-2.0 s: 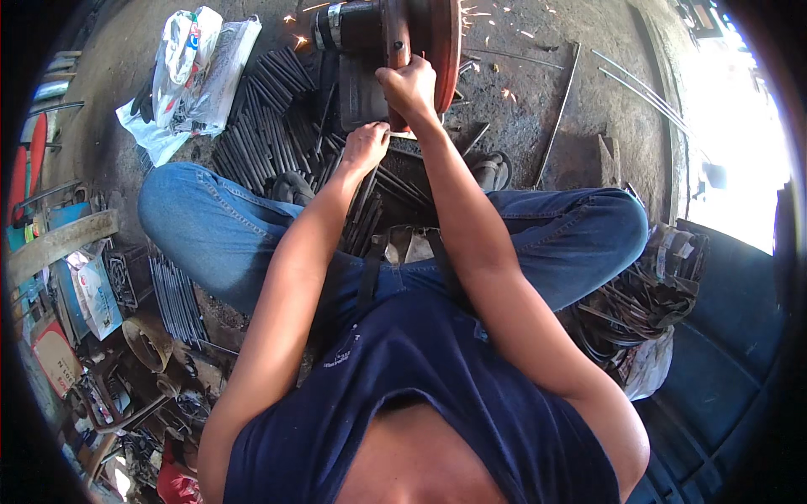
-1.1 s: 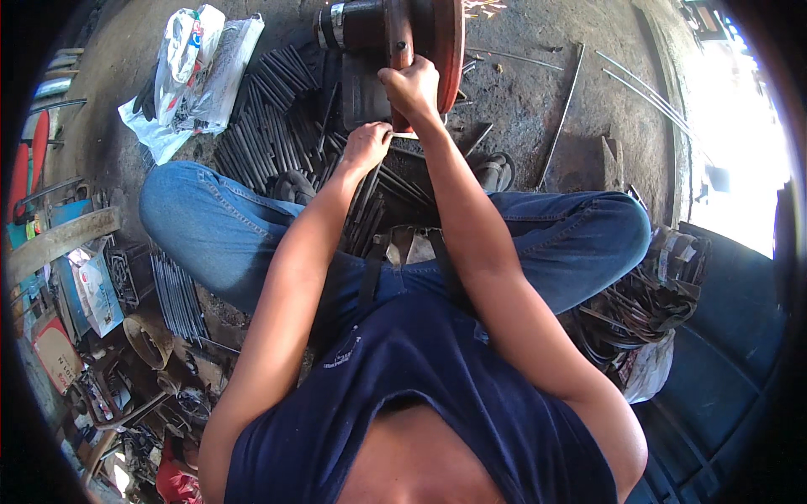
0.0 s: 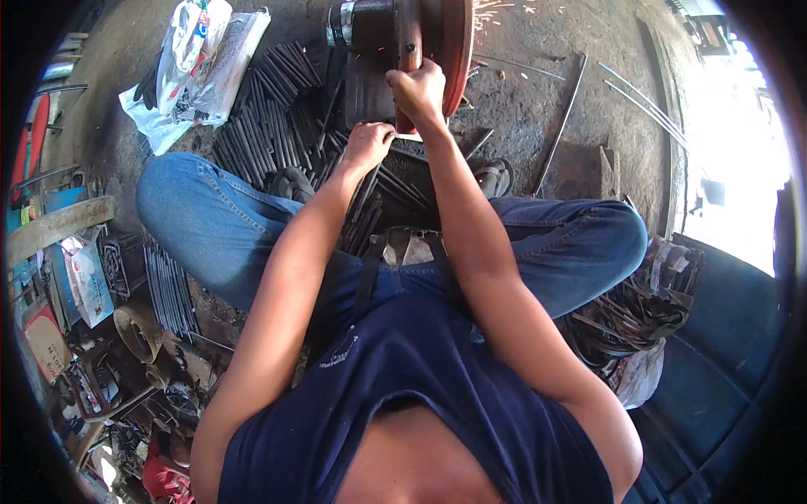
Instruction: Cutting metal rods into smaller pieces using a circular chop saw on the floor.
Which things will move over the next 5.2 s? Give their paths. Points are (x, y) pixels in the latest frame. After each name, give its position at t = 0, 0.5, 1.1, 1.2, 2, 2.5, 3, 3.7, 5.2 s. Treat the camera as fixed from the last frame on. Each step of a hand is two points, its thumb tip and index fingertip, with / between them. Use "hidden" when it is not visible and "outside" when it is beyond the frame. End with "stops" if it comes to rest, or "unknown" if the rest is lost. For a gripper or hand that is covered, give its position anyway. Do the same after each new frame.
chop saw head with red guard: (416, 37) (416, 39) (418, 33) (421, 20) (461, 7) (460, 8) outside stops
left hand: (394, 134)/(392, 133) (393, 134)/(393, 129) (391, 134)/(391, 130) (391, 134)/(390, 130) (380, 140)/(367, 142) (352, 126)/(343, 137) (334, 91)/(321, 103) (321, 68)/(308, 66) (335, 81)/(324, 64)
right hand: (394, 74)/(409, 75) (394, 77)/(408, 78) (396, 74)/(407, 72) (398, 52)/(408, 55) outside outside outside (457, 124)/(456, 136) (426, 135)/(417, 137)

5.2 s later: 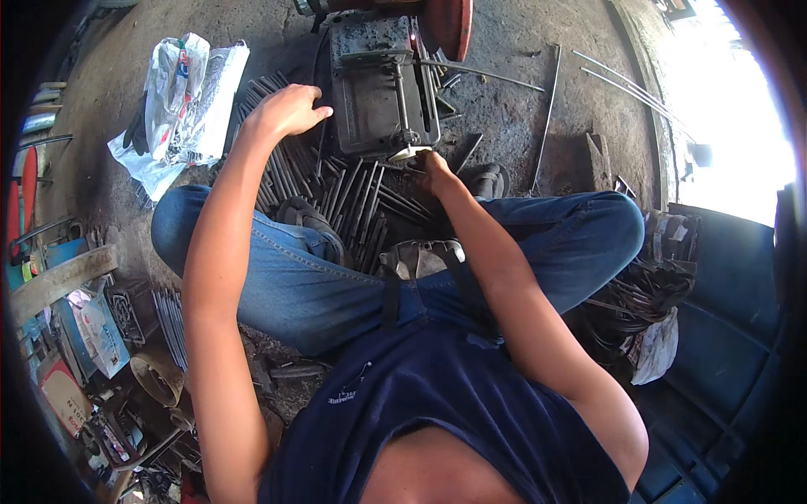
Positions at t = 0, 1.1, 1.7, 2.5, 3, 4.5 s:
right hand: (419, 149)/(411, 152) (403, 153)/(404, 151) (399, 154)/(403, 150) (438, 144)/(419, 155) (438, 147)/(417, 158) (435, 151)/(412, 152)

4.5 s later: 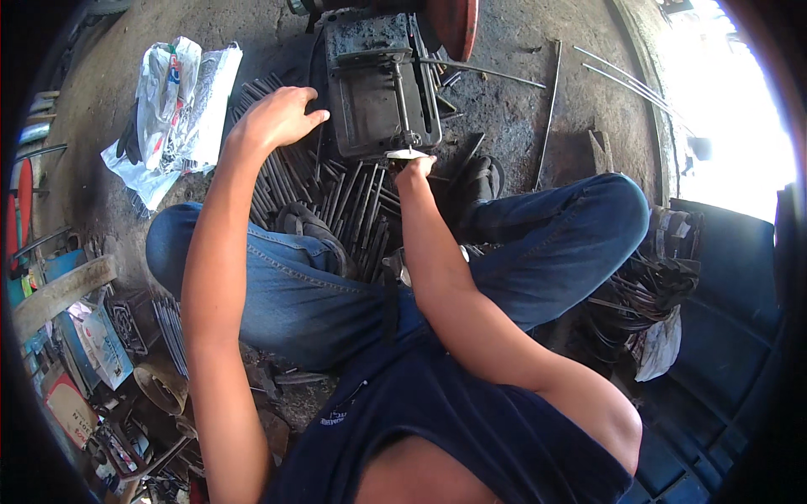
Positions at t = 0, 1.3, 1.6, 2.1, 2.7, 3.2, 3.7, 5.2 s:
left hand: (323, 113)/(308, 95) (323, 106)/(307, 87) (323, 99)/(307, 82) (321, 103)/(305, 83) (312, 127)/(298, 108) (367, 141)/(355, 144) (394, 152)/(384, 161) (389, 148)/(388, 164)

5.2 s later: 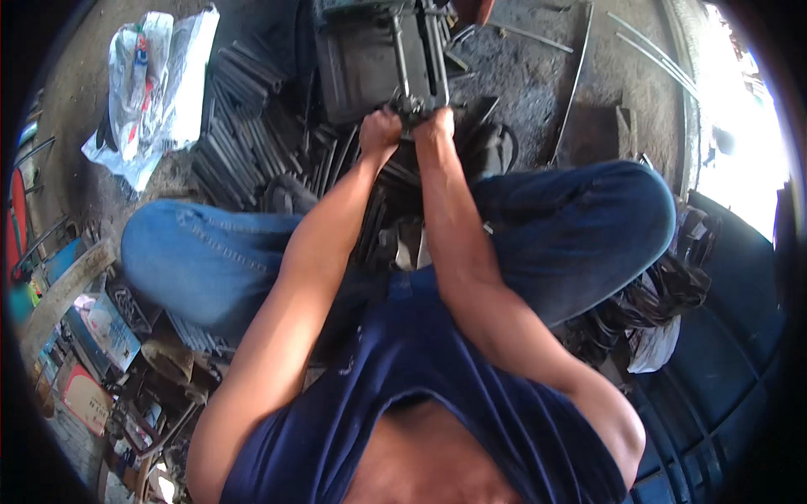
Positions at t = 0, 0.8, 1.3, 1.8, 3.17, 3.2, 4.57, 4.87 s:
left hand: (388, 110)/(387, 126) (387, 110)/(389, 126) (356, 103)/(350, 121) (279, 34)/(253, 42) (233, 48)/(220, 45) (233, 48)/(220, 45) unknown
right hand: (435, 104)/(430, 101) (444, 102)/(431, 103) (449, 102)/(441, 106) (430, 111)/(422, 110) (423, 121)/(404, 124) (428, 122)/(409, 124) (429, 124)/(408, 122) (421, 120)/(411, 122)

